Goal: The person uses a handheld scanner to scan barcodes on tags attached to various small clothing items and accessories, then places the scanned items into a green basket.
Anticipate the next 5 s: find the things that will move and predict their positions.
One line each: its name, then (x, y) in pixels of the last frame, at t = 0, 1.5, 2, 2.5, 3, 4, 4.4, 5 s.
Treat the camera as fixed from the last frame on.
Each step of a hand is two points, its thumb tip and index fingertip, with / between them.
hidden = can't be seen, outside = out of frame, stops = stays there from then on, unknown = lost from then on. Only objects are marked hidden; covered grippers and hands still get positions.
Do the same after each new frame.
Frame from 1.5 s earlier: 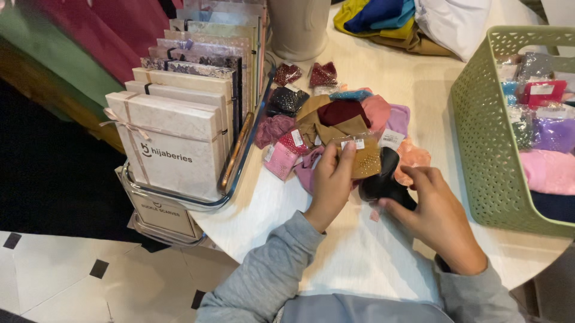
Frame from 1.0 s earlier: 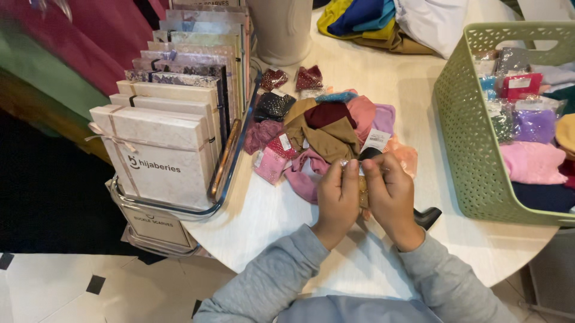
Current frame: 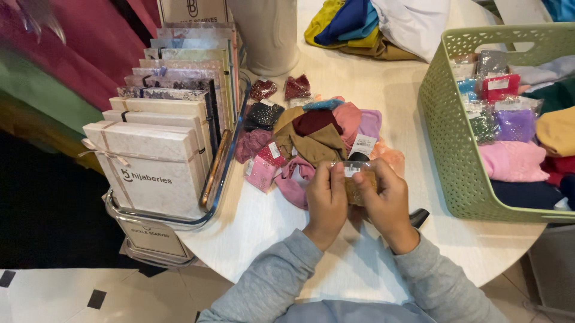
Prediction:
gold rhinestone accessory packet: (356, 186) (460, 178) (555, 62) (459, 59) (489, 110) hidden hidden hidden
left hand: (337, 164)/(341, 175) (477, 193)/(447, 154) (492, 99)/(516, 52) (460, 123)/(458, 92) (466, 122)/(467, 93) (494, 147)/(482, 136) (492, 147)/(477, 137) (506, 158)/(489, 145)
right hand: (354, 171)/(360, 174) (478, 184)/(481, 179) outside (476, 59)/(489, 37) (523, 103)/(505, 84) (485, 135)/(478, 106) (485, 131)/(479, 101) (481, 136)/(479, 118)

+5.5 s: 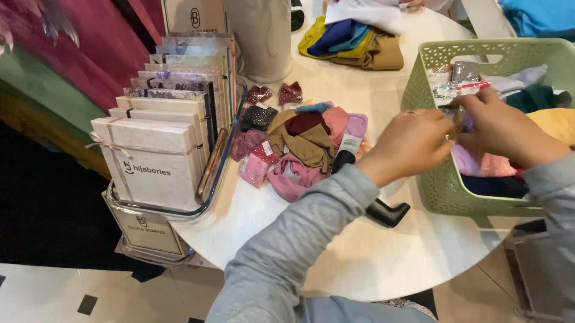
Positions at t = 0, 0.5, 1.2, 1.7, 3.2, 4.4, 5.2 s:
maroon rhinestone accessory packet: (290, 93) (297, 93) (309, 92) (342, 151) (352, 169) (348, 182) (346, 183)
left hand: (452, 144)/(449, 135) (289, 100)/(299, 97) (295, 88)/(300, 79) (321, 142)/(331, 134) (330, 149)/(342, 147) (338, 155)/(345, 162) (330, 153)/(342, 166)
right hand: (457, 142)/(454, 103) (427, 216)/(434, 195) (370, 174)/(370, 163) (350, 147)/(353, 138) (371, 140)/(360, 151) (356, 157)/(355, 175) (359, 153)/(358, 179)

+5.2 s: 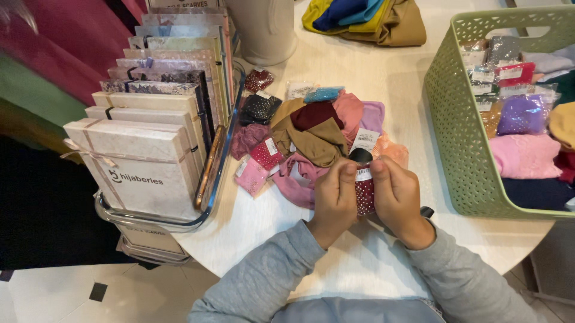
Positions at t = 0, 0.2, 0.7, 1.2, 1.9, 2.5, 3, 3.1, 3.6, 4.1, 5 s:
black handheld barcode scanner: (376, 218) (376, 218) (376, 218) (371, 200) (405, 206) (403, 201) (404, 201) (406, 200) (405, 201) (376, 218) (373, 224)
maroon rhinestone accessory packet: (364, 191) (363, 187) (336, 138) (327, 130) (345, 140) (347, 140) (347, 141) (347, 142) (347, 141) (332, 133) (348, 142)
left hand: (346, 160)/(360, 174) (346, 157)/(362, 169) (341, 144)/(312, 126) (328, 145)/(311, 119) (344, 156)/(333, 123) (344, 157)/(335, 124) (345, 158)/(335, 124) (345, 158)/(335, 126) (345, 157)/(334, 125) (332, 149)/(316, 118) (346, 157)/(333, 125)
right hand: (380, 159)/(377, 187) (376, 155)/(378, 184) (362, 174)/(375, 160) (386, 221)/(382, 198) (428, 221)/(402, 209) (425, 220)/(400, 207) (425, 221)/(399, 208) (426, 221)/(401, 207) (423, 223)/(400, 210) (374, 243)/(381, 209) (369, 220)/(366, 186)

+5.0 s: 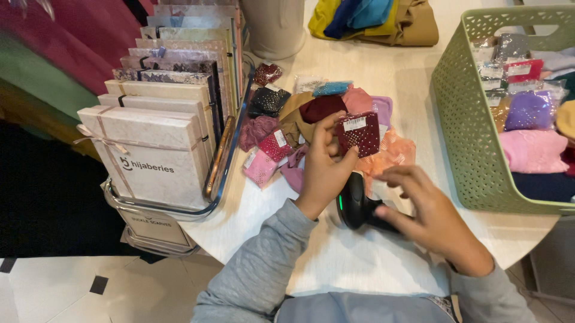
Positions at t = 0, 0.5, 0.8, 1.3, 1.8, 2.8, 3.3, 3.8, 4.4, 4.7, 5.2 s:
maroon rhinestone accessory packet: (358, 135) (378, 174) (381, 184) (454, 190) (516, 104) hidden hidden (500, 111) stops
blue rhinestone accessory packet: (332, 88) (332, 88) (332, 88) (332, 88) (332, 88) (332, 88) (332, 88) (332, 88) (363, 73) (391, 125) (400, 158)
left hand: (356, 149)/(344, 117) (366, 150)/(370, 152) (367, 150)/(378, 163) (421, 161)/(426, 160) (468, 214)/(470, 197) (516, 133)/(513, 96) (519, 146)/(508, 128) (315, 69)/(318, 68) (364, 77)/(360, 80) (394, 130)/(385, 114) (393, 136)/(387, 137)
right hand: (378, 211)/(376, 178) (376, 150)/(373, 157) (380, 155)/(375, 169) (447, 192)/(448, 173) (529, 110)/(527, 95) (511, 124)/(507, 117) (500, 122)/(486, 108) (569, 116)/(574, 104) (441, 161)/(435, 152) (397, 126)/(406, 104) (409, 133)/(403, 136)

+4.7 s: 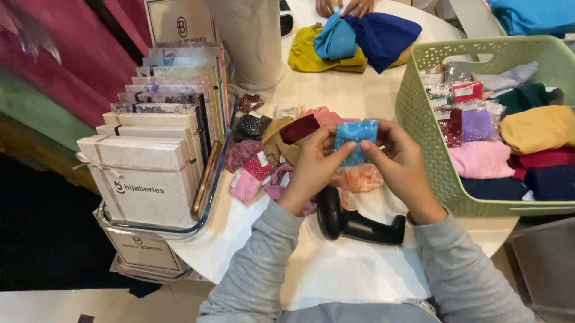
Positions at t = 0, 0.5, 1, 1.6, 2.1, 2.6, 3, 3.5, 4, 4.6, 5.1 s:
black handheld barcode scanner: (353, 223) (353, 223) (353, 223) (353, 223) (353, 223) (353, 223) (353, 223) (353, 223) (353, 223) (353, 223) (333, 210)
blue rhinestone accessory packet: (356, 141) (366, 169) (370, 171) (367, 173) (358, 168) (350, 158) (362, 157) (359, 176) (360, 178) (359, 179) (317, 153)
left hand: (359, 145)/(350, 132) (357, 150)/(352, 151) (355, 147)/(352, 152) (364, 155)/(356, 156) (349, 144)/(347, 151) (333, 128)/(338, 137) (357, 151)/(344, 129) (351, 149)/(352, 157) (350, 152)/(354, 158) (349, 150)/(354, 160) (298, 130)/(307, 139)
right hand: (360, 142)/(366, 123) (371, 147)/(367, 150) (377, 144)/(371, 150) (386, 143)/(373, 155) (370, 151)/(368, 158) (361, 157)/(357, 154) (386, 142)/(370, 144) (375, 150)/(362, 166) (376, 151)/(364, 169) (376, 150)/(364, 171) (339, 227)/(348, 194)

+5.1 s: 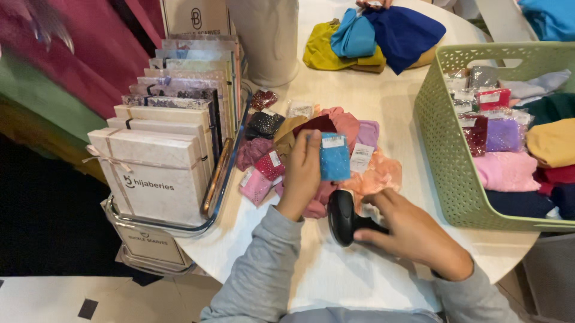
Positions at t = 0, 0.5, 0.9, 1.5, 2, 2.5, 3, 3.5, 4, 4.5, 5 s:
black handheld barcode scanner: (357, 223) (374, 211) (395, 203) (398, 199) (397, 197) (394, 199) (363, 214) (363, 216) (399, 222) stops
blue rhinestone accessory packet: (333, 156) (323, 144) (335, 152) (337, 153) (337, 153) (336, 154) (315, 140) (322, 145) (382, 182) (428, 203) (450, 201)
left hand: (315, 131)/(323, 141) (330, 151)/(316, 136) (341, 160)/(330, 137) (342, 161)/(335, 139) (342, 162)/(334, 139) (341, 161)/(334, 140) (321, 147)/(310, 131) (323, 146)/(316, 131) (371, 161)/(379, 161) (430, 174)/(429, 186) (438, 174)/(441, 172)
right hand: (352, 234)/(362, 199) (378, 234)/(374, 218) (394, 217)/(386, 216) (397, 215)/(386, 213) (399, 213)/(387, 211) (395, 216)/(385, 214) (362, 238)/(366, 206) (365, 238)/(361, 202) (413, 194)/(411, 171) (455, 171)/(436, 179) (453, 201)/(462, 165)

